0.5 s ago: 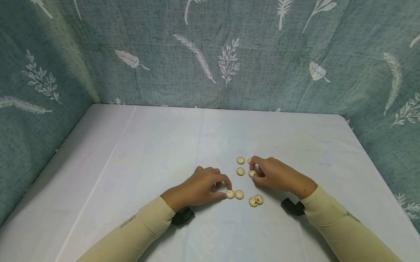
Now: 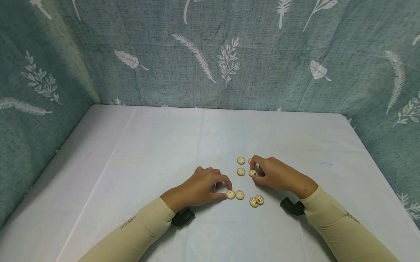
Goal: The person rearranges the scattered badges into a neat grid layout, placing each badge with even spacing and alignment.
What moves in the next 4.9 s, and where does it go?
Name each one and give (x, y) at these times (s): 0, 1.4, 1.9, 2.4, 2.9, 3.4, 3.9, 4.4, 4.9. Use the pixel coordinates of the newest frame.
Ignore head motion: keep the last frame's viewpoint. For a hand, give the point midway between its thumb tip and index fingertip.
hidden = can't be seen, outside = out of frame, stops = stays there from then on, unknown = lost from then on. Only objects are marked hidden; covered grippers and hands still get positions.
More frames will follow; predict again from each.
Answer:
round cream badge with dark mark: (260, 199) (260, 199) (260, 199) (260, 199) (260, 199) (260, 199) (260, 198) (262, 192) (264, 184)
right hand: (247, 174) (253, 188) (253, 198) (254, 199) (255, 199) (255, 200) (254, 198) (255, 193) (259, 186)

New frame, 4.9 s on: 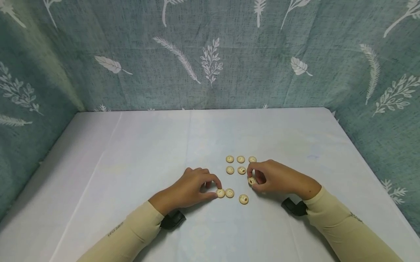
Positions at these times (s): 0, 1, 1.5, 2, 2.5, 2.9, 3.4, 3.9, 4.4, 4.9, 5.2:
round cream badge with dark mark: (252, 181) (255, 171) stops
right hand: (247, 183) (247, 173) (248, 172) (247, 171) (248, 171) (247, 172) (245, 178) (241, 185) (238, 194) (238, 200) (237, 200)

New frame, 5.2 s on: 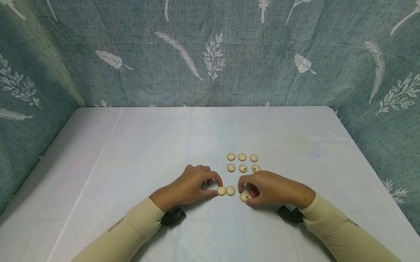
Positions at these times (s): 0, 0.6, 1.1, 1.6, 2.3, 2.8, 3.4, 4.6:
round cream badge with dark mark: (244, 196) (245, 196) (246, 193) (250, 188) (255, 182) (257, 180) (258, 180) hidden
right hand: (238, 198) (239, 198) (241, 195) (244, 189) (250, 183) (252, 181) (253, 181) (239, 178)

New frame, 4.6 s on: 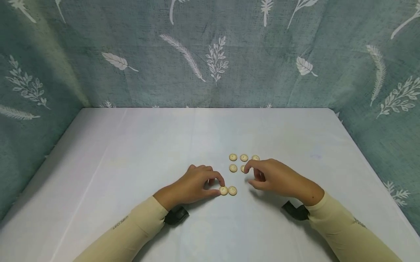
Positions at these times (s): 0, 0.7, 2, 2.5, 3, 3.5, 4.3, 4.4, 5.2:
round cream badge: (232, 191) (232, 191) (232, 191) (232, 191) (233, 191) (234, 190) (241, 182) (242, 182) (246, 179)
right hand: (242, 178) (229, 187) (226, 191) (226, 192) (226, 192) (227, 191) (235, 183) (235, 183) (239, 180)

